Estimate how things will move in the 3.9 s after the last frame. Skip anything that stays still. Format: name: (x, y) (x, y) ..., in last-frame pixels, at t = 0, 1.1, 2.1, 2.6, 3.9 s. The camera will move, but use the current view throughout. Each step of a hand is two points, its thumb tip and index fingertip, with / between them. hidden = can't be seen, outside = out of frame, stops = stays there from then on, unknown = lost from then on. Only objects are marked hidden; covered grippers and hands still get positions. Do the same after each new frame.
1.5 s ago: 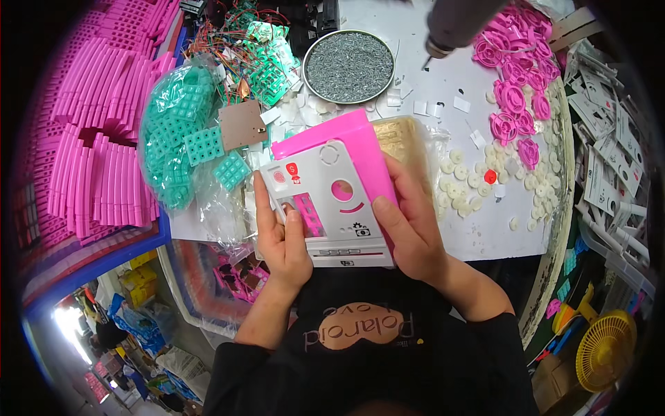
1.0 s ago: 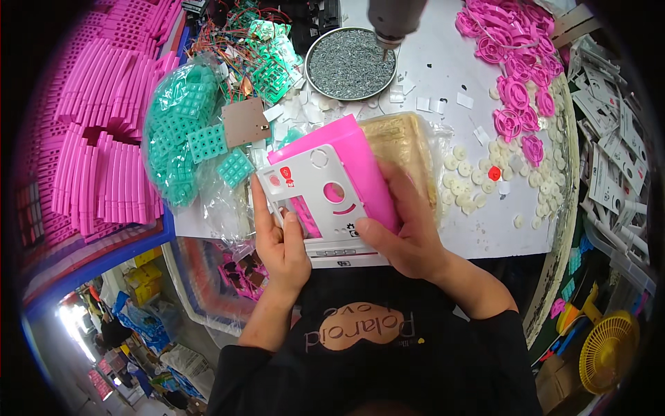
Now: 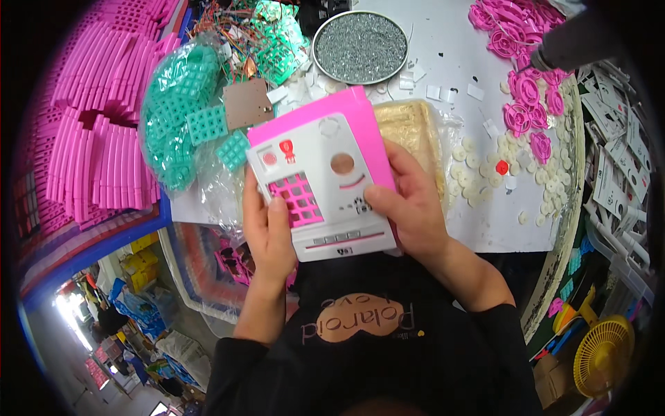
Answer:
pink plastic toy housing panel: (327, 161) (333, 154) (405, 172) (382, 174) (383, 165)
left hand: (272, 194)/(242, 157) (270, 177)/(293, 149) (332, 216)/(335, 204) (338, 232)/(351, 224) (382, 232)/(395, 196)
right hand: (364, 195)/(357, 139) (390, 205)/(386, 158) (435, 162)/(429, 136) (439, 174)/(415, 141) (509, 88)/(507, 78)

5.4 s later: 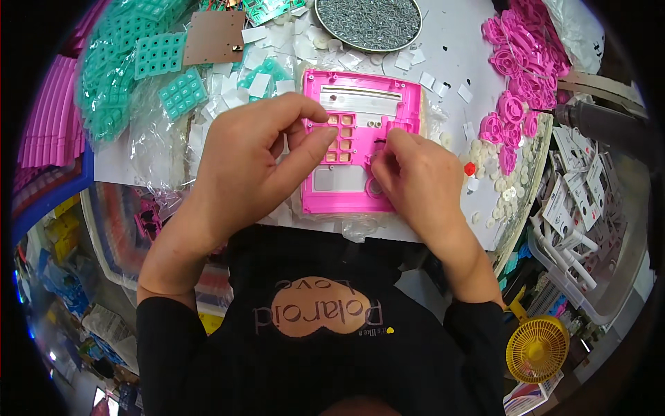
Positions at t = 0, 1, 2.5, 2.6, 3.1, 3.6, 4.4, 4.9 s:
dark electric screwdriver: (613, 123) hidden (557, 247) (553, 249) (531, 213) (522, 212) (606, 191) hidden
teal rubber keypad: (160, 54) (160, 54) (160, 54) (160, 54) (160, 54) (160, 54) (160, 54) (181, 62)
left hand: (319, 135)/(319, 121) (375, 14)/(352, 13) (359, 203)/(375, 169) (357, 202)/(378, 167) (364, 189)/(368, 172) (366, 182)/(365, 171) (298, 137)/(309, 111) (151, 68)/(169, 68)

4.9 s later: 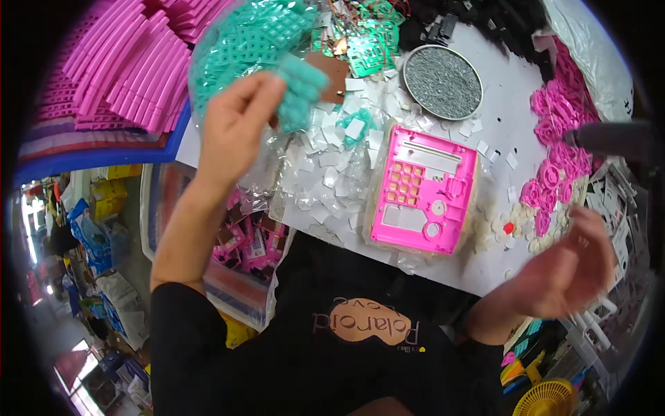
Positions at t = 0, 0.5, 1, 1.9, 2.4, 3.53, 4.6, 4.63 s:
teal rubber keypad: (298, 92) (408, 271) (403, 186) (398, 179) (405, 185) stops
brown circuit board with wires: (330, 76) (330, 76) (330, 76) (330, 76) (342, 33) (400, 198) (355, 160) (355, 160)
left hand: (277, 88)/(287, 93) (380, 220)/(394, 231) (347, 197)/(355, 180) (321, 84)/(305, 51) (328, 67)/(325, 27) (378, 222)/(397, 195) (350, 185)/(370, 178) (350, 185)/(370, 177)
right hand: (559, 229)/(601, 221) (421, 249)/(417, 231) (411, 182)/(414, 165) (384, 248)/(394, 185) (417, 165)/(408, 120) (390, 185)/(369, 159) (434, 193)/(429, 188) (435, 194)/(430, 187)

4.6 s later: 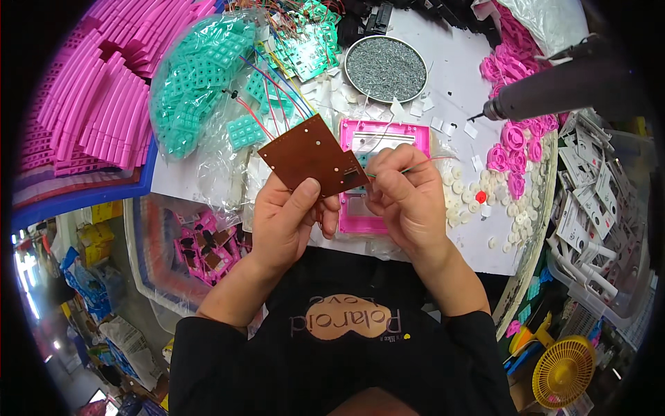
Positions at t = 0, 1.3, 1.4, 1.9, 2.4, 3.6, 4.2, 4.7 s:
dark electric screwdriver: (561, 88) (561, 88) (561, 88) (561, 88) (561, 88) (561, 88) (503, 170) (485, 181)
brown circuit board with wires: (310, 159) (374, 255) (373, 216) (375, 177) (374, 174) (369, 168) stops
left hand: (304, 181)/(323, 171) (356, 278)/(373, 250) (354, 272)/(362, 221) (351, 281)/(363, 216) (348, 238)/(358, 193) (381, 59)/(370, 60) (381, 192)/(383, 186) (377, 197)/(371, 189)
right hand: (385, 173)/(380, 168) (396, 265)/(392, 233) (391, 219)/(386, 202) (384, 163)/(377, 147) (387, 157)/(385, 116) (586, 110)/(567, 57) (498, 208)/(496, 131) (468, 222)/(473, 155)

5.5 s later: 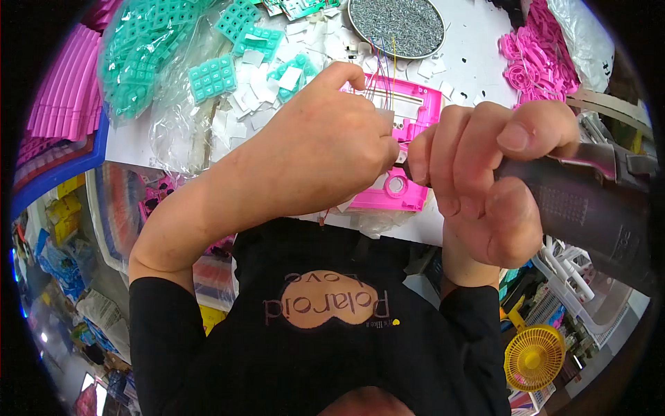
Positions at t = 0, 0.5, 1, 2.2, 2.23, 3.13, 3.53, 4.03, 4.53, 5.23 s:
dark electric screwdriver: (556, 198) (569, 231) (558, 208) (479, 197) (483, 201) (533, 212) (520, 206) (497, 234) (524, 240) (507, 129)
left hand: (372, 155)/(366, 157) (368, 163)/(376, 159) (357, 161)/(364, 144) (328, 146)/(340, 139) (327, 150)/(337, 142) (371, 45)/(368, 28) (376, 4)/(369, 7) (335, 121)/(334, 114) (349, 182)/(350, 173) (345, 200)/(346, 168)
right hand: (506, 202)/(516, 111) (562, 268)/(590, 194) (530, 215)/(555, 156) (348, 208)/(372, 159) (350, 209)/(374, 159) (458, 224)/(482, 156) (428, 200)/(448, 149) (357, 210)/(394, 187) (447, 278)/(471, 199) (363, 103)/(381, 78)

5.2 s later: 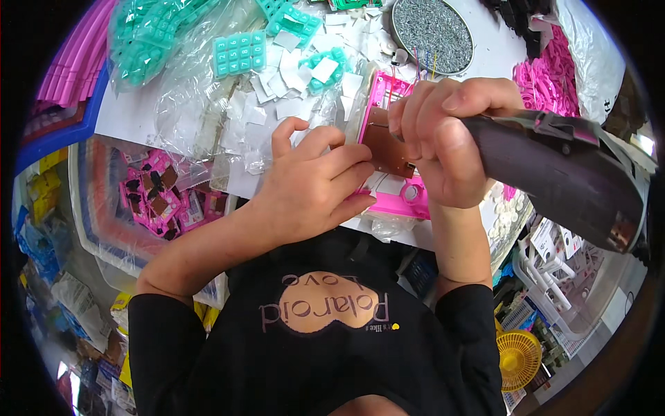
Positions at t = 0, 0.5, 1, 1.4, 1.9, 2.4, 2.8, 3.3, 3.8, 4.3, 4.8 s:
dark electric screwdriver: (530, 161) (553, 133) (591, 114) stops
left hand: (361, 202)/(367, 170) (358, 221)/(370, 195) (373, 150)/(373, 150) (370, 175)/(369, 165) (368, 173)/(369, 164) (360, 169)/(363, 161) (378, 177)/(377, 174) (383, 173)/(380, 171) (364, 180)/(374, 173) (361, 171)/(373, 166) (340, 220)/(330, 216)
right hand: (441, 122)/(456, 102) (485, 122)/(479, 60) (386, 169)/(389, 153) (389, 172)/(391, 168) (387, 173)/(391, 170) (386, 175)/(387, 170) (392, 185)/(400, 171) (384, 190)/(388, 183) (374, 194)/(373, 187) (378, 201)/(370, 187) (379, 205)/(364, 178)

